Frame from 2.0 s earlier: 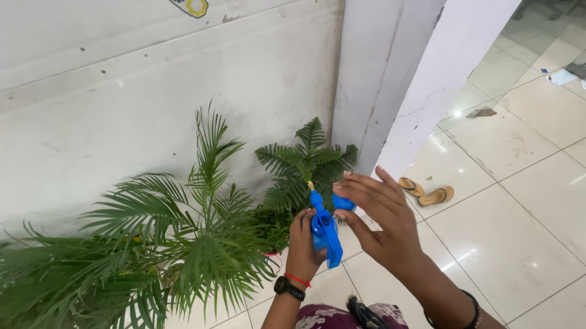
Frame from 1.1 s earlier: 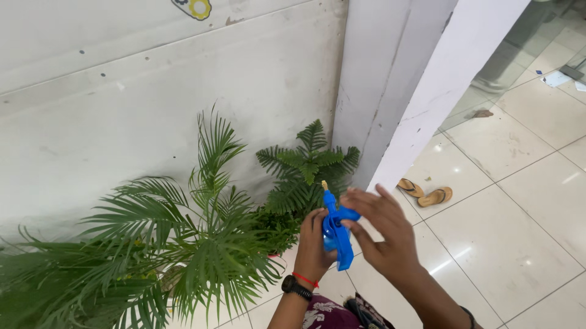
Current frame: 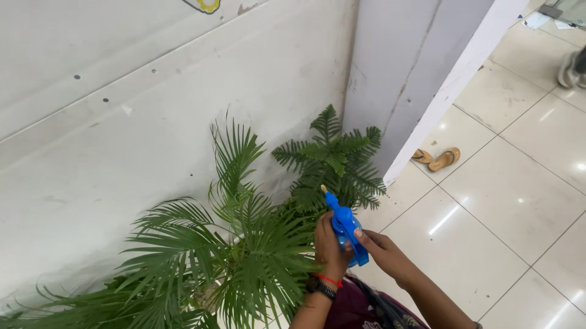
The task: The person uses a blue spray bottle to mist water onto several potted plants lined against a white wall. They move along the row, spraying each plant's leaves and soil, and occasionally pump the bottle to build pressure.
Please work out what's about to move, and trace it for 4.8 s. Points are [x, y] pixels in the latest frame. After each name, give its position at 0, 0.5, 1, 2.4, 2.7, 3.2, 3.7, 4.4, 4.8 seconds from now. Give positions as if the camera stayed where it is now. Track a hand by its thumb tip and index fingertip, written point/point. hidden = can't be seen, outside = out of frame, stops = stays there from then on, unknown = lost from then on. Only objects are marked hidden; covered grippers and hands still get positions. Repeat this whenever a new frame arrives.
blue pump spray bottle: [346, 229] [371, 223] [378, 221] [340, 240] [332, 257] [320, 289] [300, 288] [261, 263] [251, 267]
left hand: [353, 232]/[332, 210] [366, 242]/[351, 203] [369, 231]/[367, 211] [328, 260]/[313, 245] [318, 272]/[307, 255] [320, 312]/[298, 287] [314, 319]/[278, 292] [277, 285]/[237, 273] [264, 286]/[226, 282]
right hand: [359, 231]/[348, 240] [377, 201]/[371, 216] [377, 197]/[373, 214] [355, 223]/[351, 245] [347, 245]/[342, 266] [329, 281]/[329, 298] [304, 278]/[303, 296] [262, 256]/[264, 269] [254, 257]/[258, 270]

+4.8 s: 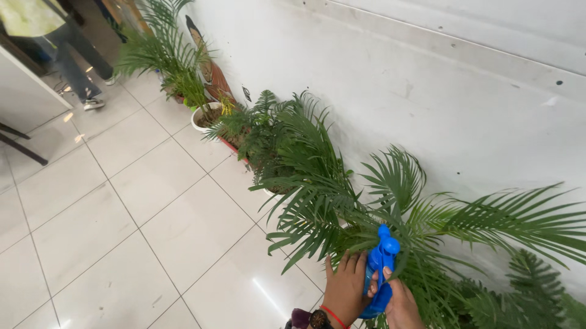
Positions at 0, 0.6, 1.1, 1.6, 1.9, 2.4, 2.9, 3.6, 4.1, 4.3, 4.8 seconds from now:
blue pump spray bottle: [380, 271] [354, 254] [311, 238] [276, 204] [272, 187] [275, 173] [263, 175] [225, 171] [226, 157] [225, 157] [209, 145]
left hand: [369, 293]/[363, 252] [339, 272]/[338, 233] [294, 256]/[298, 216] [262, 222]/[265, 186] [262, 201]/[267, 170] [267, 185]/[275, 159] [255, 188]/[269, 161] [221, 179]/[232, 162] [220, 173]/[232, 147] [217, 170]/[228, 141] [216, 169]/[219, 137]
right hand: [388, 270]/[374, 276] [362, 253]/[352, 259] [320, 235]/[310, 241] [284, 202]/[274, 207] [278, 176]/[268, 184] [280, 159]/[272, 163] [270, 156]/[262, 163] [231, 157]/[224, 162] [221, 150]/[218, 156] [226, 153]/[241, 159] [211, 127]/[217, 112]

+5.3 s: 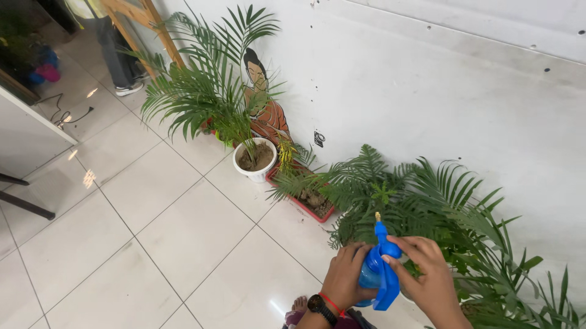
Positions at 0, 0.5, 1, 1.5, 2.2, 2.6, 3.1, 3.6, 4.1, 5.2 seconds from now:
blue pump spray bottle: [380, 268] [378, 271] [363, 269] [313, 245] [246, 213] [220, 171] [232, 148] [227, 138] [208, 133] [207, 157]
left hand: [378, 292]/[371, 246] [385, 295]/[366, 249] [369, 295]/[352, 249] [321, 271]/[309, 227] [256, 238]/[252, 198] [232, 198]/[225, 161] [234, 166]/[223, 133] [220, 156]/[224, 130] [201, 138]/[209, 133] [199, 176]/[214, 147]
right hand: [387, 262]/[392, 239] [384, 268]/[385, 244] [367, 270]/[367, 244] [312, 242]/[316, 217] [249, 213]/[255, 192] [215, 165]/[217, 145] [241, 147]/[236, 159] [228, 121]/[226, 135] [213, 118]/[207, 131] [209, 146]/[204, 156]

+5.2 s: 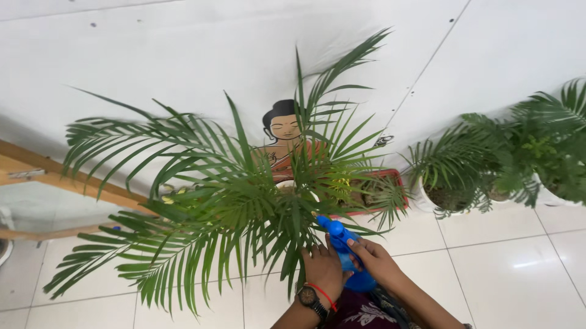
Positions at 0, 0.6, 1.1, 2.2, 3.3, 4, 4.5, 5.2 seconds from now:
blue pump spray bottle: [346, 251] [353, 250] [440, 245] outside outside outside outside outside
left hand: [352, 275]/[325, 235] [361, 271]/[332, 232] [437, 260]/[427, 218] [546, 238]/[547, 197] outside outside outside outside
right hand: [350, 241]/[350, 255] [359, 244]/[357, 260] [461, 242]/[438, 254] outside outside outside outside outside

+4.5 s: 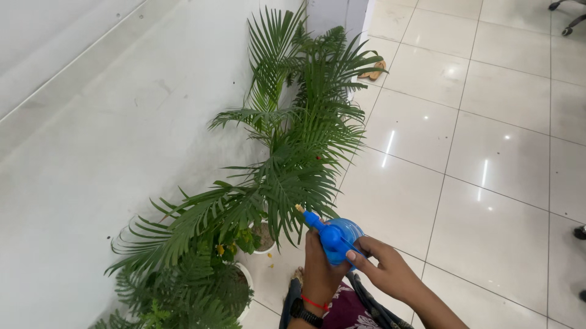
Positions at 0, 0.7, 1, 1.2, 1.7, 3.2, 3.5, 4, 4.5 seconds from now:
blue pump spray bottle: [337, 240] [349, 199] [343, 177] [343, 166] [361, 134] [363, 76] [354, 73] [360, 43] [368, 18]
left hand: [353, 253]/[325, 223] [357, 214]/[341, 194] [351, 186]/[336, 164] [346, 183]/[323, 160] [368, 147]/[342, 126] [372, 78]/[349, 69] [361, 78]/[340, 71] [363, 71]/[339, 61] [365, 50]/[343, 36]
right hand: [348, 254]/[356, 259] [355, 183]/[353, 200] [352, 164]/[347, 179] [354, 156]/[347, 170] [368, 128]/[363, 141] [367, 70]/[366, 82] [360, 62]/[360, 60] [372, 14]/outside outside

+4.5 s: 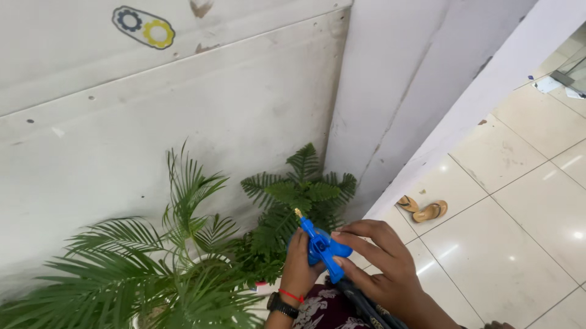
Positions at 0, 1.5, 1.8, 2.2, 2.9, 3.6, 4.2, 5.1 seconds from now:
blue pump spray bottle: [321, 249] [347, 249] [351, 248] [360, 252] [344, 244] [352, 254] [352, 257] [356, 265]
left hand: [328, 260]/[308, 226] [345, 265]/[336, 230] [349, 262]/[338, 227] [355, 262]/[344, 228] [346, 257]/[335, 227] [351, 268]/[339, 234] [356, 258]/[337, 232] [341, 270]/[334, 257]
right hand: [343, 261]/[343, 238] [356, 259]/[353, 238] [360, 256]/[358, 235] [380, 253]/[384, 231] [347, 262]/[343, 242] [360, 253]/[358, 232] [359, 245]/[354, 258] [358, 241]/[354, 256]

